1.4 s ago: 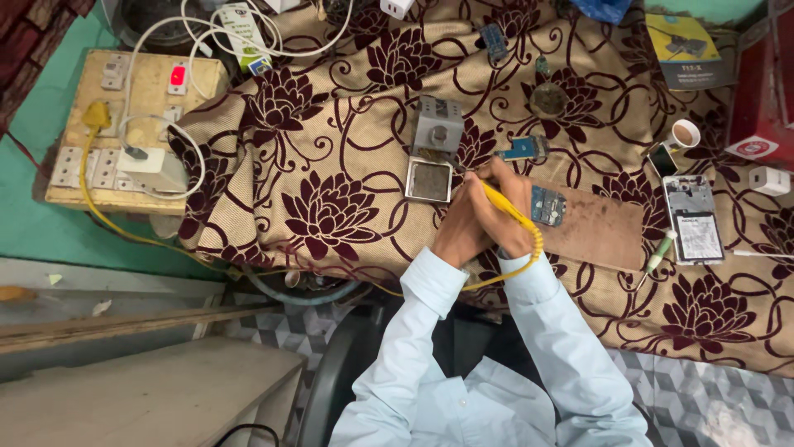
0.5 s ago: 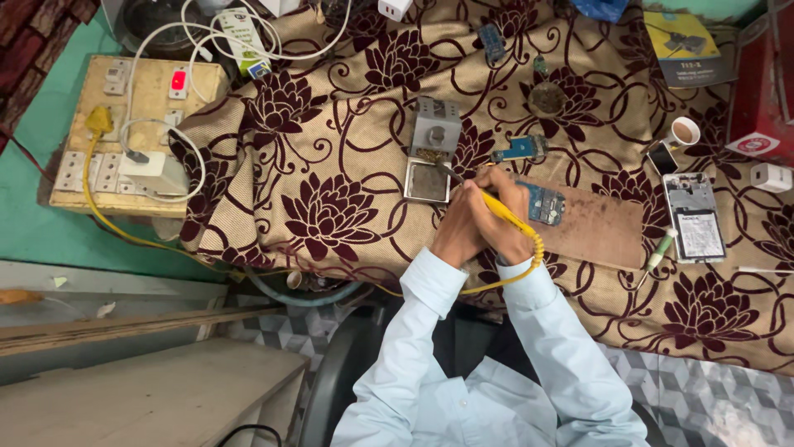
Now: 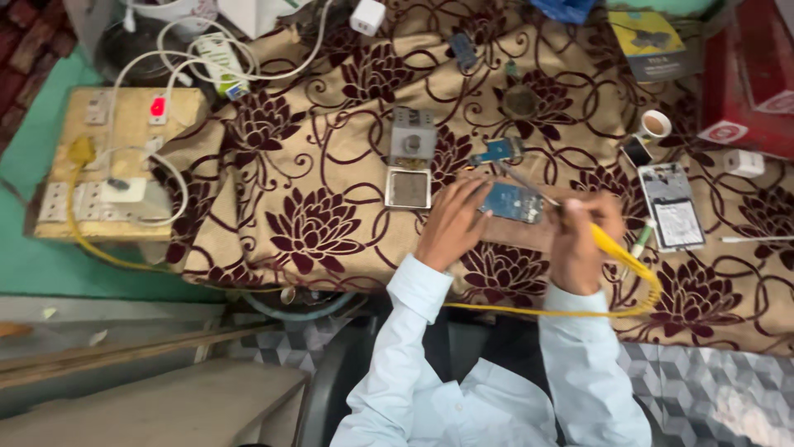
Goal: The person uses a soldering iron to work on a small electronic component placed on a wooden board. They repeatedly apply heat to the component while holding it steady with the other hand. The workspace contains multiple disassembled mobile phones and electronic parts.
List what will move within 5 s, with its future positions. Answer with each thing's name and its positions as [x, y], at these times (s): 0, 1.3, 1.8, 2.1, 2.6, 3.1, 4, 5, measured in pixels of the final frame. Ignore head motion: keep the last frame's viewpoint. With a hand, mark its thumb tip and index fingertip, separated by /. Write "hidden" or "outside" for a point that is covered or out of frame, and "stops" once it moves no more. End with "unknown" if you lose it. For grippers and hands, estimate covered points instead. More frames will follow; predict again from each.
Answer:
yellow soldering iron: [583, 225] [617, 245] stops
right hand: [574, 203]/[582, 216] [603, 230]/[612, 242] stops

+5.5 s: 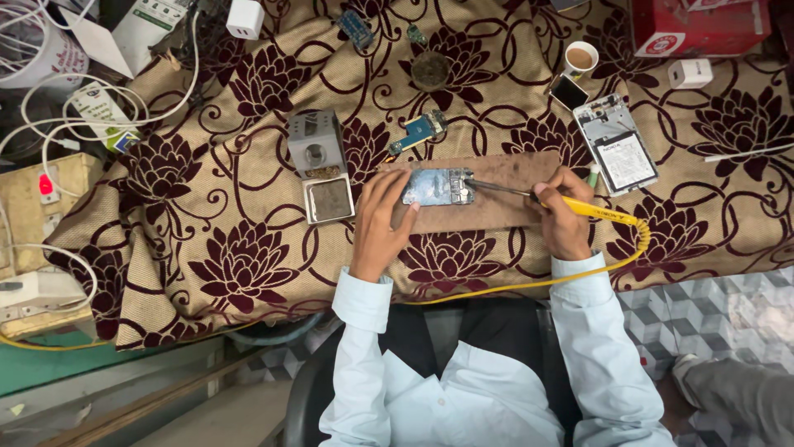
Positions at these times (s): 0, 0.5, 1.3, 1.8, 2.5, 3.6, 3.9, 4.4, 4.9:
yellow soldering iron: [558, 200] [559, 202] [557, 201] [556, 200] [556, 201] [555, 196] [548, 183] stops
right hand: [541, 188]/[551, 198] [541, 190]/[553, 200] [540, 190]/[551, 200] [538, 189]/[550, 200] [538, 190]/[550, 202] [536, 186]/[547, 199] [529, 172]/[541, 182] stops

